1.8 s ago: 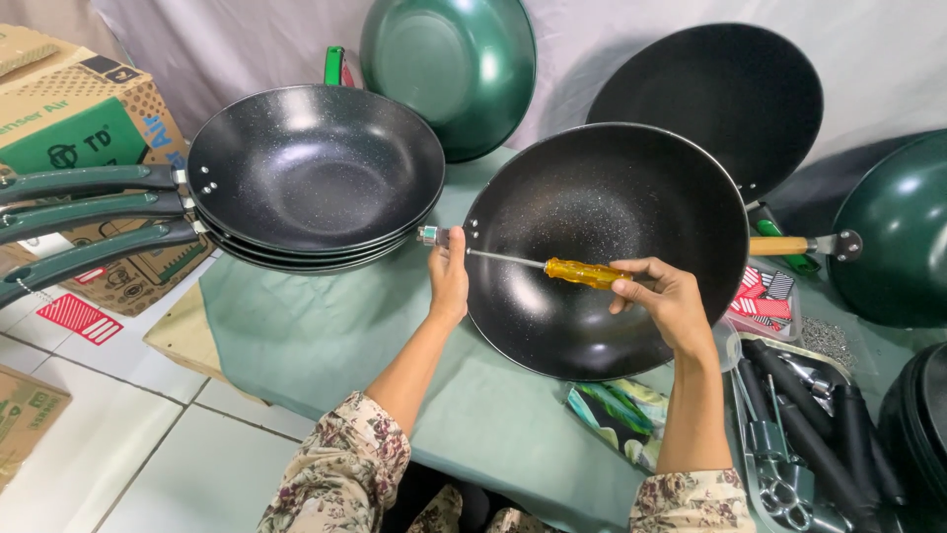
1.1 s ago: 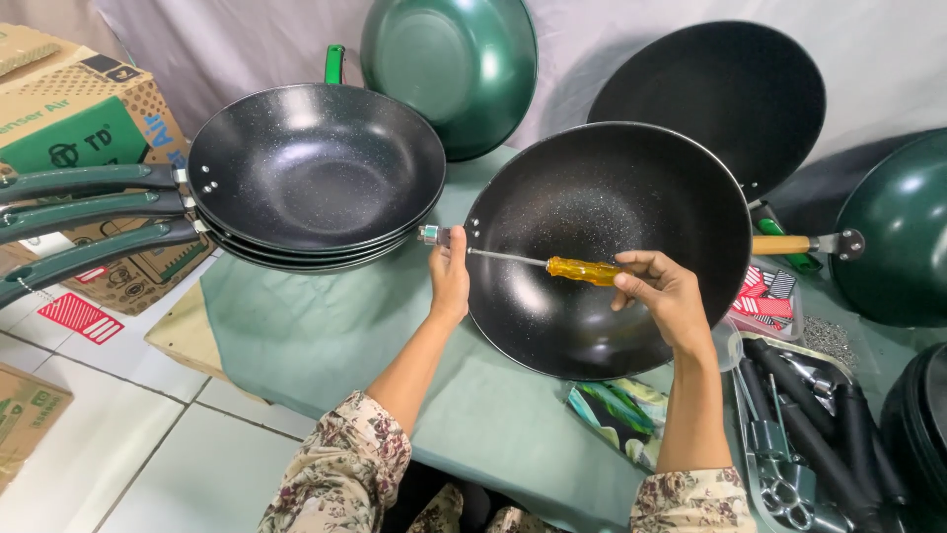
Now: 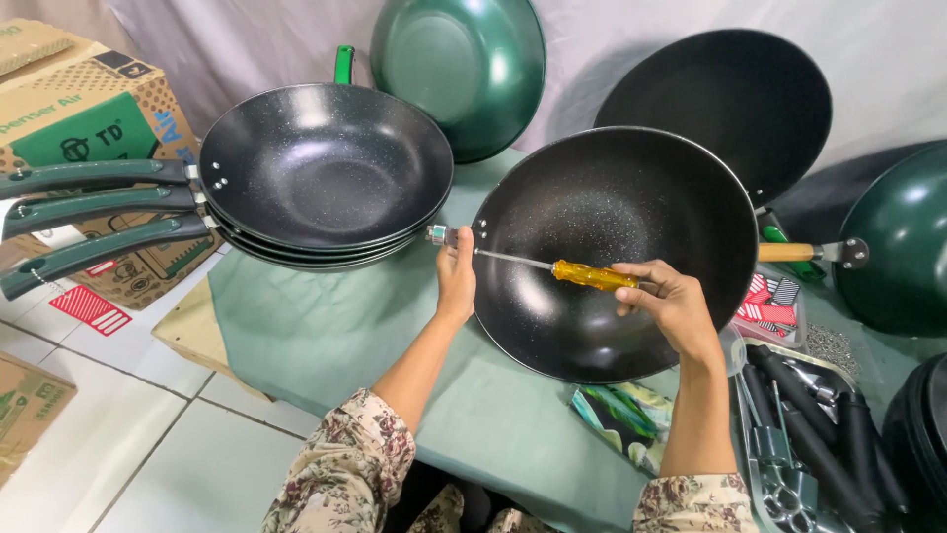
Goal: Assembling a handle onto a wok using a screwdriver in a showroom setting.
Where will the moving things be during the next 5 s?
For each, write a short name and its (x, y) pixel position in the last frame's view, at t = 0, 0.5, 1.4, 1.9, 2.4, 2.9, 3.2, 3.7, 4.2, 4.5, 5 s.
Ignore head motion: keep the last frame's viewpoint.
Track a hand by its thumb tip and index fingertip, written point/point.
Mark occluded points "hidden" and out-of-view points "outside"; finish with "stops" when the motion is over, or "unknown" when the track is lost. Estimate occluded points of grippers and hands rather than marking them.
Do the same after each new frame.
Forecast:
black speckled wok with metal handle bracket: (614, 255) (616, 255) (611, 254) (609, 254) (604, 251) (604, 251) (609, 251) (613, 269) (596, 302) (601, 303) (591, 311)
yellow-handled screwdriver: (568, 271) (570, 264) (565, 274) (570, 286) (762, 457) (732, 433) (716, 428) (735, 442) stops
left hand: (463, 239)/(474, 247) (464, 239)/(475, 246) (466, 236)/(477, 245) (468, 234)/(478, 244) (471, 229)/(481, 243) (469, 230)/(479, 246) (473, 227)/(474, 249) (504, 200)/(499, 224) (560, 168)/(551, 185) (520, 198)/(516, 204) (469, 305)/(466, 296)
right hand: (617, 295)/(620, 265) (619, 285)/(623, 254) (616, 292)/(615, 274) (621, 307)/(622, 292) (820, 516)/(831, 504) (730, 476)/(746, 462) (705, 476)/(716, 453) (688, 317)/(697, 290) (624, 170)/(634, 171) (670, 178)/(679, 180) (719, 269)/(720, 270)

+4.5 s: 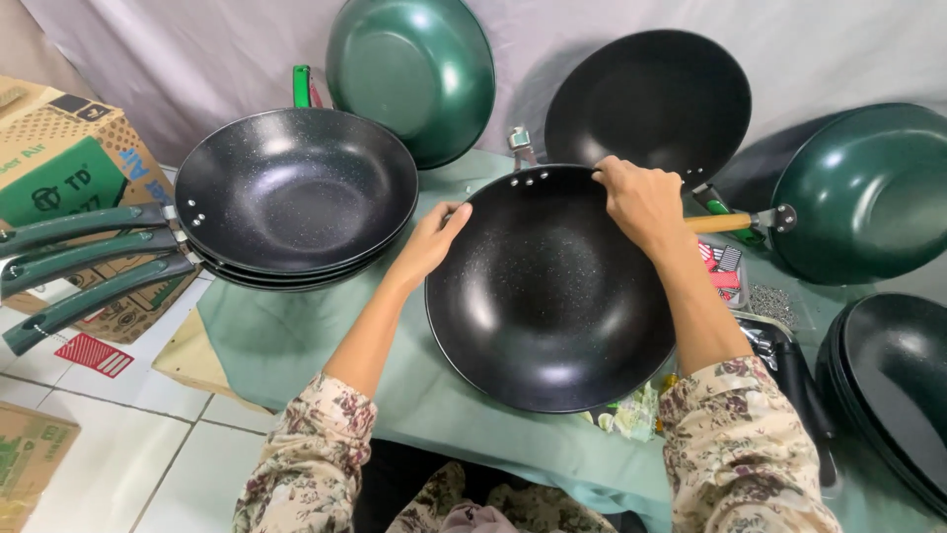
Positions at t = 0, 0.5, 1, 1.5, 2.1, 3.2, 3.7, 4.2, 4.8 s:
black speckled wok with metal handle bracket: (553, 287) (550, 294) (513, 280) (508, 284) (510, 273) (515, 274) (515, 274) (519, 275) (554, 276)
black tubular handle grip: (765, 404) (765, 404) (765, 404) (765, 404) (765, 404) (786, 399) (746, 379) (722, 377) (740, 369)
left hand: (468, 204)/(468, 208) (436, 302)/(435, 293) (398, 294)/(412, 289) (394, 273)/(408, 271) (414, 308)/(424, 297) (755, 375)/(751, 371) (617, 334)/(638, 297) (604, 338)/(609, 318) (626, 344)/(627, 325)
right hand: (598, 172)/(607, 173) (657, 245)/(658, 244) (613, 311)/(621, 310) (594, 345)/(598, 351) (589, 345)/(588, 349) (805, 427)/(829, 416) (784, 399)/(798, 385) (764, 397)/(779, 384) (788, 396)/(810, 379)

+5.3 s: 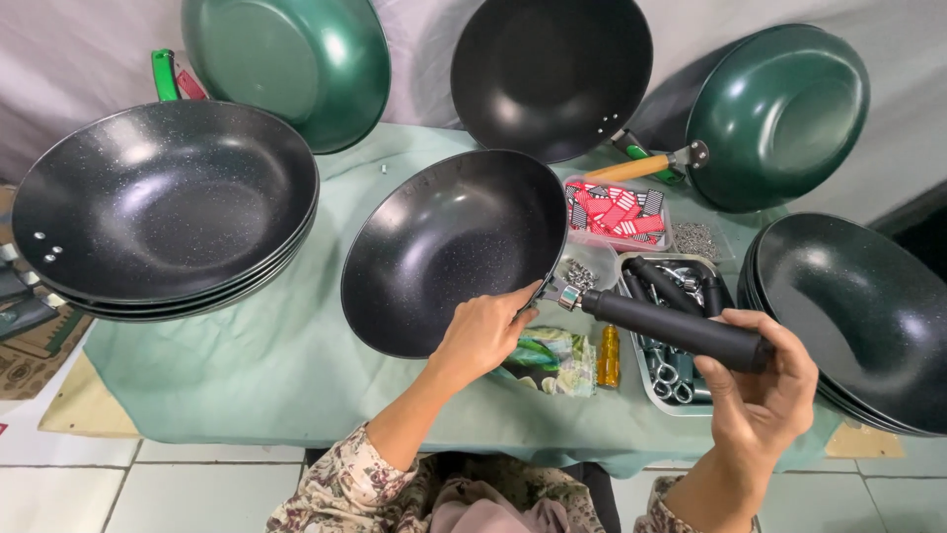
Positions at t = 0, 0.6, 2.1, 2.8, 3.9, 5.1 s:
black tubular handle grip: (676, 327) (641, 312) (649, 235) (646, 256) (640, 278) (637, 278)
green end cap with eye bolt: hidden hidden hidden (753, 353) (747, 302) (730, 296)
left hand: (531, 311)/(538, 282) (529, 311)/(538, 281) (594, 254)/(588, 216) (596, 267)/(586, 232) (592, 285)/(587, 247) (587, 286)/(579, 257)
right hand: (703, 361)/(765, 326) (652, 330)/(694, 299) (641, 345)/(668, 337) (761, 376)/(773, 345) (765, 327)/(746, 277) (797, 301)/(791, 274)

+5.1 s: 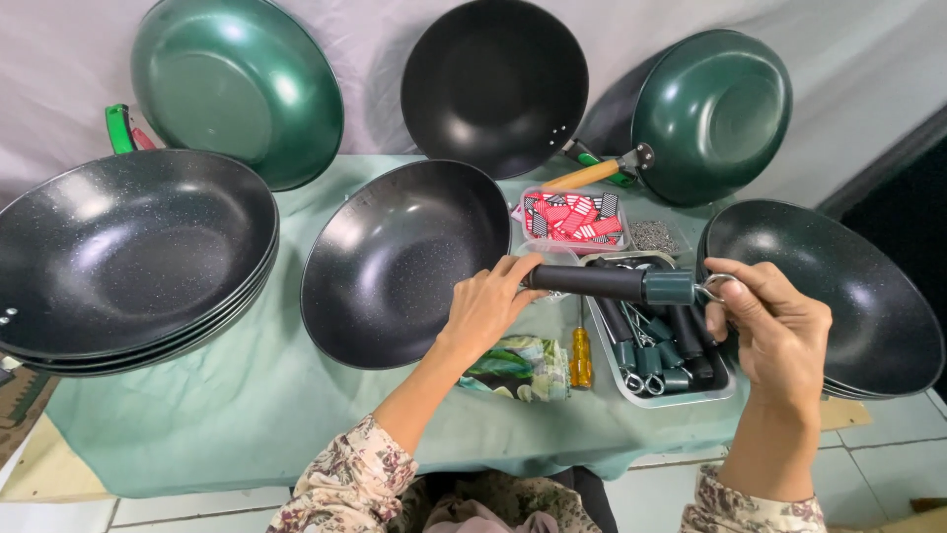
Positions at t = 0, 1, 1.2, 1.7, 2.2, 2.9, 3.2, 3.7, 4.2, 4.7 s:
black speckled wok with metal handle bracket: (405, 264) (405, 265) (400, 263) (395, 264) (393, 263) (394, 265) (393, 265) (396, 264) (390, 257) (393, 238)
black tubular handle grip: (589, 280) (589, 285) (581, 281) (576, 281) (575, 279) (578, 288) (575, 283) (578, 285) (574, 287) (560, 289)
green end cap with eye bolt: (670, 287) (671, 288) (662, 291) (657, 289) (656, 288) (658, 294) (654, 292) (656, 298) (643, 304) (618, 306)
left hand: (544, 292)/(532, 266) (545, 296)/(535, 268) (538, 289)/(528, 265) (531, 289)/(523, 262) (530, 288)/(525, 260) (532, 296)/(536, 264) (530, 292)/(530, 261) (534, 293)/(525, 268) (528, 288)/(531, 263) (517, 286)/(525, 261)
right hand: (728, 285)/(719, 261) (726, 274)/(707, 270) (715, 285)/(704, 278) (701, 284)/(693, 273) (705, 280)/(695, 269) (655, 302)/(663, 270) (644, 306)/(664, 261) (693, 302)/(695, 277) (672, 308)/(667, 285) (644, 313)/(641, 286)

